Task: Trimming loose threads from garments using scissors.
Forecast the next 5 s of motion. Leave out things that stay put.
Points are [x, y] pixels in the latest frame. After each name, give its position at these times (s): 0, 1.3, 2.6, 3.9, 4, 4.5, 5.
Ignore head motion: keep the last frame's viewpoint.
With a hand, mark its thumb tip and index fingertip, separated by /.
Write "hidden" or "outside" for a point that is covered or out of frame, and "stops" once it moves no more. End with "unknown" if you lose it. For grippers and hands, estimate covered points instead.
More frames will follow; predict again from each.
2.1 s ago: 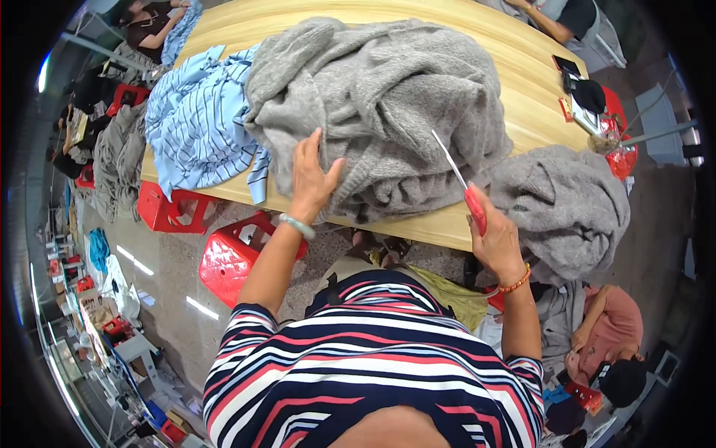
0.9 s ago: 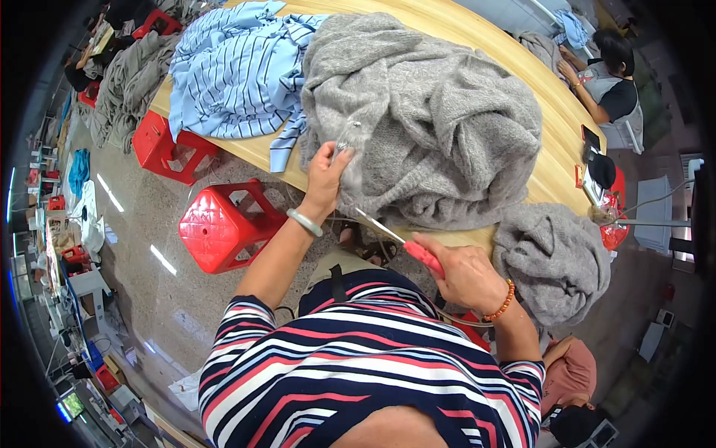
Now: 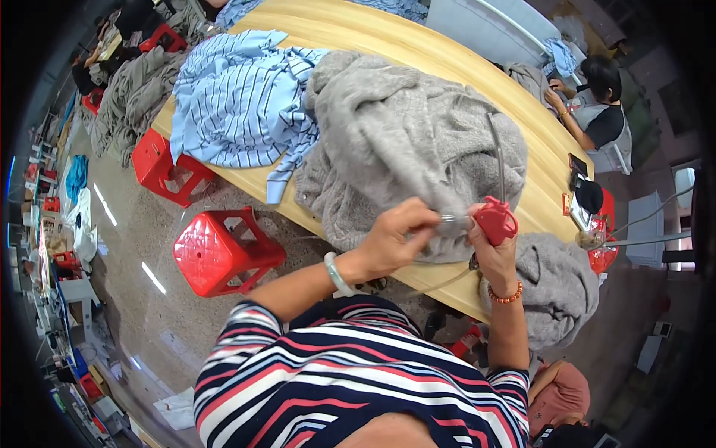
red-handled tool with long metal tip: [494, 218] [550, 295] [541, 272] [533, 100] [591, 133] [557, 253] [470, 94]
gray knit cardigan: [408, 151] [549, 266] [576, 287] stops
gray knit cardigan: hidden [455, 147] [453, 168] [482, 159] [498, 165] [498, 186] [467, 177]
left hand: [434, 234]/[436, 223] [470, 228]/[480, 204] [421, 51]/[424, 48] [465, 226]/[456, 213] [466, 222]/[459, 214] [421, 244]/[429, 227] [432, 263]/[436, 229]
right hand: [472, 220]/[476, 205] [540, 285]/[537, 294] [521, 273]/[518, 282] [519, 118]/[519, 124] [568, 146]/[564, 149] [535, 253]/[531, 261] [465, 116]/[476, 119]

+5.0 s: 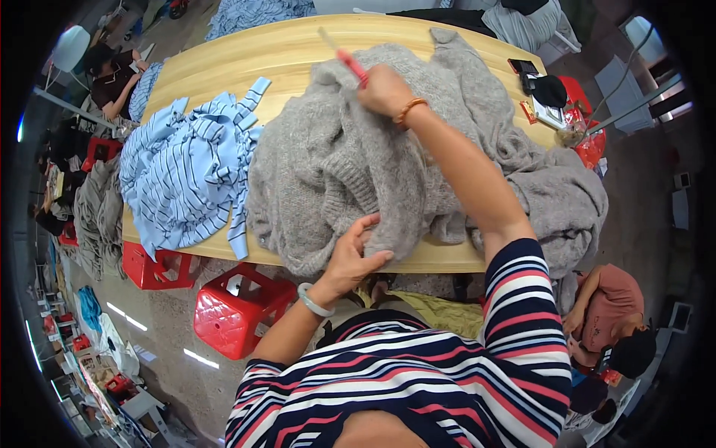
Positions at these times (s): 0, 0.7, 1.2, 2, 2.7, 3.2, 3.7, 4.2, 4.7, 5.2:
red-handled tool with long metal tip: [351, 65] [350, 82] [482, 101] [465, 232] [455, 229] [457, 258] [459, 235] [453, 235] [469, 256] [449, 281]
gray knit cardigan: [386, 151] [402, 143] [403, 144] [414, 138] [406, 139] [413, 146] [414, 144] [421, 143] [410, 148] [411, 149]
left hand: [391, 255]/[382, 217] [423, 257]/[435, 238] [382, 230]/[380, 199] [420, 193]/[428, 168] [409, 210]/[420, 184] [373, 192]/[377, 167] [405, 150]/[403, 148] [397, 153]/[400, 150] [376, 190]/[379, 184] [376, 204]/[379, 205]
right hand: [357, 90]/[373, 86] [348, 115]/[374, 103] [471, 114]/[472, 131] [472, 251]/[476, 233] [462, 254]/[467, 236] [459, 278]/[461, 260] [463, 255]/[466, 236] [462, 253]/[465, 236] [471, 272]/[471, 249] [457, 299]/[454, 278]

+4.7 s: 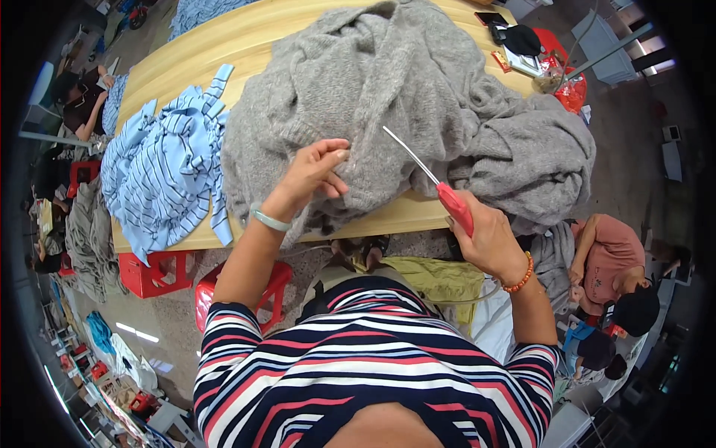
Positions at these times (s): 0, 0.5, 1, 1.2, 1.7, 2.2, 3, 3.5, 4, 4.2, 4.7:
red-handled tool with long metal tip: [451, 202] [434, 232] [424, 235] [421, 234] [444, 208] [461, 215] [542, 178] [566, 166] [533, 160] [499, 157] [339, 124]
gray knit cardigan: [375, 101] [377, 103] [378, 105] [378, 104] [381, 100] [382, 101] [536, 107] [527, 151] stops
gray knit cardigan: hidden hidden hidden hidden hidden hidden [370, 119] [383, 96] [323, 102] [324, 117] [308, 111]
left hand: [344, 148]/[348, 142] [347, 163]/[350, 163] [345, 165]/[349, 165] [344, 167]/[348, 167] [368, 104]/[368, 109] [358, 134]/[347, 140] [585, 278]/[588, 263] [372, 112]/[376, 75] [217, 126]/[216, 106] [241, 153]/[221, 136] [246, 92]/[247, 88]
right hand: [455, 219]/[451, 195] [446, 250]/[439, 229] [437, 247]/[434, 227] [437, 247]/[435, 227] [450, 222]/[445, 197] [464, 235]/[457, 211] [597, 201]/[597, 188] [558, 173]/[571, 158] [528, 174]/[537, 146] [490, 173]/[498, 141] [350, 147]/[341, 113]

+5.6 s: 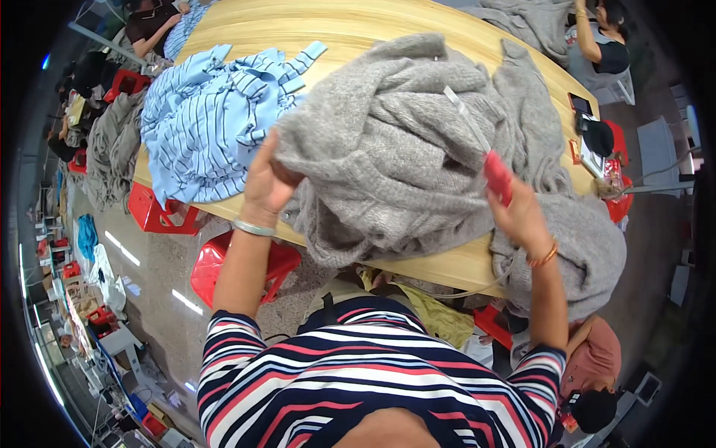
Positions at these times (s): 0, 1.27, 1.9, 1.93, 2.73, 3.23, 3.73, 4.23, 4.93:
red-handled tool with long metal tip: [496, 174] [451, 267] [460, 297] [458, 298] [481, 293] [502, 323] [517, 300] [461, 217] [464, 226]
gray knit cardigan: [386, 140] [395, 157] [398, 168] [401, 169] [404, 141] [441, 155] [456, 133] [434, 131] [437, 130]
left hand: [277, 132]/[299, 121] [391, 196]/[392, 196] [380, 212]/[383, 201] [381, 216]/[385, 205] [230, 187]/[219, 171] [478, 208]/[472, 211] [343, 102]/[361, 98] [373, 111]/[368, 95] [396, 99]/[392, 101]
right hand: [489, 191]/[487, 168] [453, 282]/[450, 258] [465, 313]/[459, 288] [464, 314]/[458, 289] [480, 306]/[482, 286] [497, 330]/[505, 315] [509, 307]/[517, 288] [468, 237]/[466, 214] [469, 245]/[465, 219]

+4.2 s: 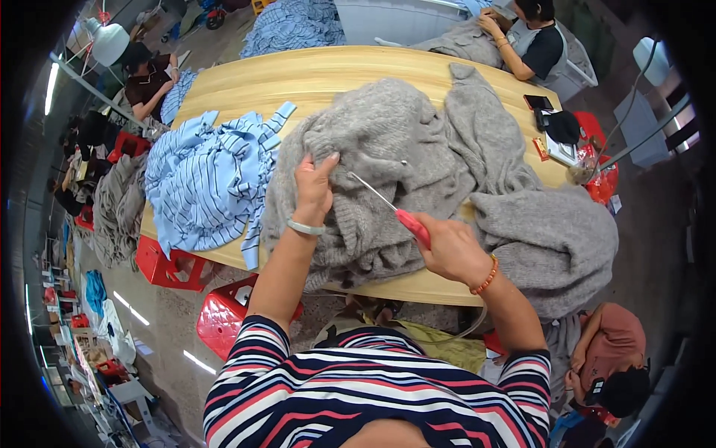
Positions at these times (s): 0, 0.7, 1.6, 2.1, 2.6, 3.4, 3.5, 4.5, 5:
red-handled tool with long metal tip: [411, 224] [413, 230] [406, 211] [400, 213] [421, 268] hidden hidden [431, 217] [427, 202]
gray knit cardigan: [375, 157] [373, 156] [363, 154] [361, 151] [369, 165] [613, 238] [579, 212] [544, 239] [544, 239]
left hand: [327, 151]/[323, 139] [344, 138]/[344, 141] [334, 152]/[335, 143] [339, 155]/[337, 146] [336, 199]/[333, 201] [611, 319]/[622, 303] [599, 329]/[608, 315] [387, 198]/[390, 173] [384, 201]/[386, 176]
right hand: [421, 240]/[415, 220] [421, 246]/[413, 224] [419, 232]/[417, 217] [415, 232]/[413, 217] [434, 280]/[424, 262] [591, 241]/[601, 220] [622, 265]/[626, 255] [435, 232]/[437, 218] [432, 215]/[433, 199]

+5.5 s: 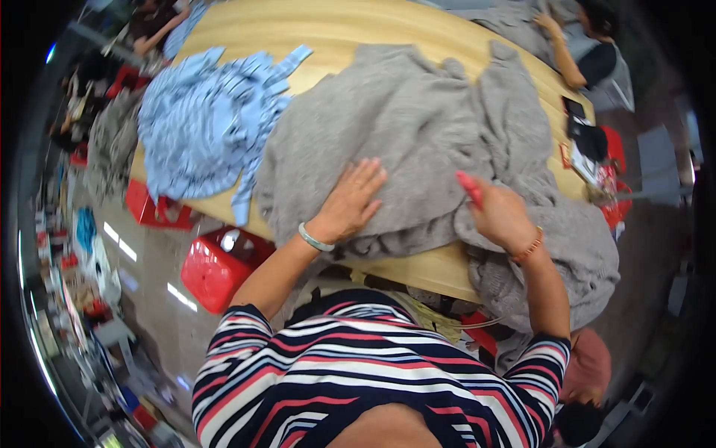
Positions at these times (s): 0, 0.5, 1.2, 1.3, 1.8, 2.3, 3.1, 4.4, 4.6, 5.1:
red-handled tool with long metal tip: [469, 187] [341, 245] [338, 255] [325, 262] [477, 283] [429, 277] [425, 188] [452, 192] [453, 234] [450, 228]
gray knit cardigan: [369, 151] [359, 159] [329, 167] [318, 171] [346, 156] [382, 157] [385, 153] [393, 154] stops
left hand: [376, 204]/[385, 175] [289, 218]/[290, 217] [308, 248]/[311, 232] [310, 250]/[316, 230] [290, 109]/[282, 92] [412, 175]/[431, 152] [390, 178]/[408, 164] [396, 166]/[402, 141] [389, 167]/[398, 135] [390, 178]/[410, 149]
right hand: [465, 215]/[466, 196] [348, 253]/[336, 233] [338, 268]/[330, 239] [331, 274]/[320, 243] [437, 289]/[434, 259] [412, 283]/[421, 267] [415, 206]/[428, 192] [446, 208]/[455, 197] [452, 245]/[459, 236] [451, 243]/[460, 237]

